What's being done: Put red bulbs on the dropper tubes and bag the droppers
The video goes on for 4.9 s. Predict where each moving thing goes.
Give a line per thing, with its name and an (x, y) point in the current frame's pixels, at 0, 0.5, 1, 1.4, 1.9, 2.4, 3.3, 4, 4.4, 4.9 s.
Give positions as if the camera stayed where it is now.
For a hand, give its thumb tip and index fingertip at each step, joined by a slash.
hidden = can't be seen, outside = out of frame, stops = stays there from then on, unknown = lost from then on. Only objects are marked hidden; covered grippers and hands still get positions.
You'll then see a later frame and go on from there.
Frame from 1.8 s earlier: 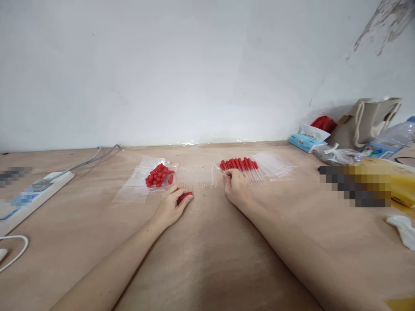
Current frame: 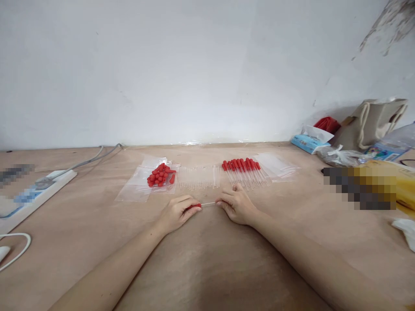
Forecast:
red rubber bulb: (196, 206) (196, 209) (195, 204) (227, 159) (225, 163) stops
clear dropper tube: (209, 204) (209, 206) (207, 204) (233, 169) hidden hidden hidden hidden hidden hidden
clear dropper tube: hidden hidden hidden hidden hidden (217, 175) (230, 188) (212, 196) (214, 201) (213, 205)
left hand: (200, 207)/(202, 208) (201, 210)/(202, 210) (200, 205)/(202, 206) (195, 198)/(196, 193) (195, 198)/(196, 196) (174, 181)/(172, 182) (197, 203)/(201, 203) (202, 197)/(206, 197) (205, 204)/(208, 205) (207, 208)/(209, 209)
right hand: (221, 201)/(218, 204) (217, 203)/(217, 209) (214, 204)/(214, 207) (231, 172)/(236, 181) (233, 173)/(237, 179) (220, 174)/(222, 177) (231, 185)/(229, 187) (223, 199)/(218, 198) (223, 200)/(216, 200) (220, 205)/(218, 208)

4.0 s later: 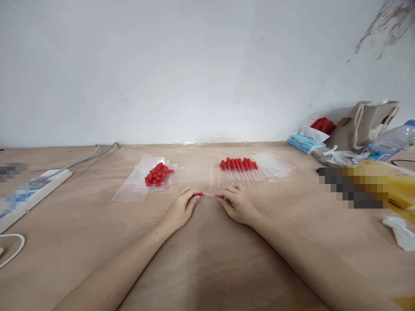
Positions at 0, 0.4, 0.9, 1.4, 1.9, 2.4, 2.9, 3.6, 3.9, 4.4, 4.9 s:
red rubber bulb: (198, 194) (201, 202) (199, 206) (199, 202) (227, 159) (223, 161) hidden hidden hidden hidden hidden
clear dropper tube: (210, 195) (211, 201) (211, 205) (209, 202) (233, 169) hidden hidden hidden hidden hidden hidden
red rubber bulb: hidden hidden hidden hidden hidden hidden hidden hidden hidden (186, 187) (193, 195)
clear dropper tube: hidden hidden hidden hidden hidden hidden (216, 175) (223, 181) (223, 182) (221, 188) (206, 193)
left hand: (199, 196)/(203, 196) (203, 203)/(206, 205) (204, 208)/(207, 209) (202, 205)/(206, 203) (199, 201)/(202, 197) (199, 202)/(201, 202) (200, 202)/(202, 203) (166, 177)/(166, 172) (166, 176)/(168, 173) (186, 191)/(187, 188) (196, 197)/(195, 192)
right hand: (221, 199)/(215, 198) (220, 200)/(214, 200) (218, 204)/(215, 207) (216, 203)/(214, 205) (233, 169)/(234, 174) (230, 171)/(233, 177) (220, 175)/(223, 180) (228, 187)/(230, 189) (228, 187)/(231, 189) (224, 190)/(218, 186) (215, 196)/(210, 194)

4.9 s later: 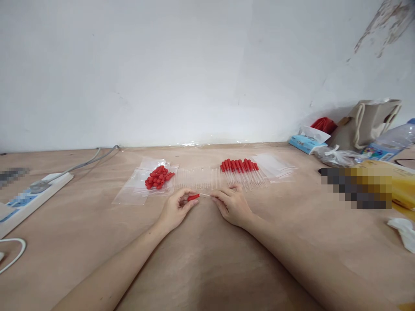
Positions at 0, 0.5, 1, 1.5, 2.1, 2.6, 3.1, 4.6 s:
red rubber bulb: (193, 197) (196, 205) (194, 207) (195, 209) (219, 165) stops
clear dropper tube: (207, 195) (207, 203) (206, 205) (206, 207) (225, 174) hidden hidden hidden
red rubber bulb: hidden hidden hidden hidden hidden (161, 183) (161, 185) (174, 179)
left hand: (197, 200)/(196, 194) (198, 206)/(203, 207) (200, 209)/(202, 209) (201, 210)/(204, 210) (169, 186)/(168, 182) (167, 185)/(165, 178) (166, 184)/(166, 180) (174, 184)/(175, 179)
right hand: (216, 198)/(211, 197) (218, 202)/(209, 202) (216, 204)/(212, 206) (212, 205)/(210, 207) (225, 174)/(226, 181) (223, 171)/(225, 178) (221, 178)/(224, 181) (227, 189)/(224, 188)

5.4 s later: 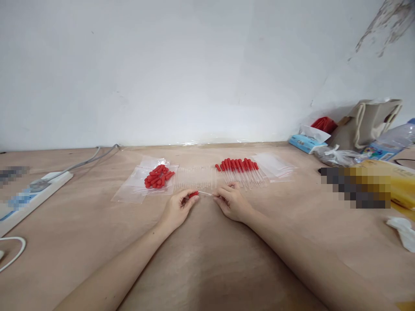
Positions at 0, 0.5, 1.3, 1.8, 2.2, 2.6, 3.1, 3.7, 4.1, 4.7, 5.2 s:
red rubber bulb: (193, 194) (198, 203) (198, 196) (221, 167) (220, 166) hidden hidden hidden hidden hidden hidden
clear dropper tube: (207, 194) (209, 201) (209, 199) (225, 174) hidden hidden hidden hidden hidden hidden hidden
red rubber bulb: hidden hidden hidden hidden hidden hidden hidden hidden (157, 179) (179, 181) (196, 197)
clear dropper tube: hidden hidden hidden hidden hidden hidden (224, 184) (225, 184) (224, 184) (222, 184) (210, 195)
left hand: (198, 197)/(198, 194) (201, 204)/(204, 205) (195, 199)/(198, 189) (196, 200)/(197, 199) (196, 200)/(197, 200) (196, 201)/(197, 200) (163, 177)/(162, 174) (163, 180)/(163, 177) (161, 178)/(162, 176) (179, 182)/(177, 179) (201, 200)/(192, 199)
right hand: (217, 197)/(215, 199) (221, 197)/(214, 199) (218, 200)/(220, 203) (225, 174)/(227, 181) (220, 173)/(225, 180) (217, 177)/(219, 181) (229, 189)/(231, 193) (230, 188)/(231, 191) (230, 189)/(231, 192) (229, 191)/(222, 186) (221, 198)/(217, 198)

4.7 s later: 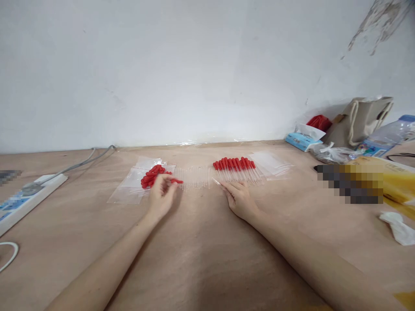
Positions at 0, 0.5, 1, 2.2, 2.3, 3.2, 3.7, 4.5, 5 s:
red rubber bulb: (176, 181) (192, 197) (193, 199) (201, 196) (211, 181) (209, 166) stops
clear dropper tube: (219, 183) (207, 194) (207, 199) (211, 202) (217, 190) hidden hidden (213, 176) (213, 176)
red rubber bulb: hidden hidden hidden hidden hidden hidden hidden (154, 181) (200, 197)
clear dropper tube: hidden hidden hidden hidden hidden hidden (211, 175) (220, 191) (215, 185)
left hand: (176, 183)/(174, 179) (198, 200)/(189, 200) (198, 202)/(200, 199) (195, 201)/(197, 193) (195, 202)/(196, 197) (197, 204)/(198, 202) (161, 182)/(153, 181) (155, 182)/(155, 179) (196, 199)/(202, 195)
right hand: (226, 190)/(219, 185) (218, 197)/(214, 197) (216, 202)/(211, 201) (216, 203)/(219, 208) (220, 193)/(223, 199) (209, 176)/(213, 180) (214, 175)/(215, 177) (221, 194)/(223, 196) (223, 192)/(216, 188)

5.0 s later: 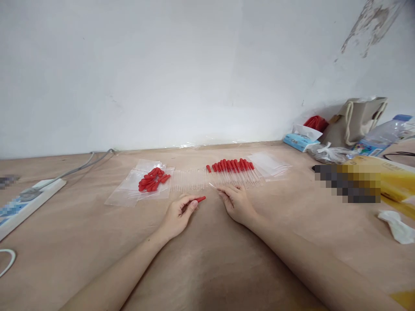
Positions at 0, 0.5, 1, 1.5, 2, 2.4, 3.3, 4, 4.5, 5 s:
red rubber bulb: (200, 200) (197, 197) (195, 204) (195, 207) (196, 210) (194, 206) (211, 168) stops
clear dropper tube: (215, 187) (210, 197) (207, 204) (207, 205) (208, 209) (206, 206) (215, 174) hidden hidden hidden
clear dropper tube: hidden hidden hidden hidden hidden hidden hidden hidden (213, 182) (206, 210)
left hand: (196, 202)/(202, 198) (195, 199)/(200, 197) (198, 206)/(203, 204) (199, 209)/(203, 209) (201, 212)/(205, 212) (199, 208)/(203, 206) (195, 206)/(197, 205) (164, 182)/(163, 179) (164, 182)/(166, 182) (162, 182)/(162, 175)
right hand: (223, 193)/(216, 190) (218, 201)/(214, 201) (217, 206)/(211, 207) (218, 205)/(212, 206) (216, 208)/(213, 212) (213, 207)/(212, 209) (213, 174)/(219, 181) (210, 181)/(212, 186) (218, 180)/(220, 185) (218, 205)/(222, 203)

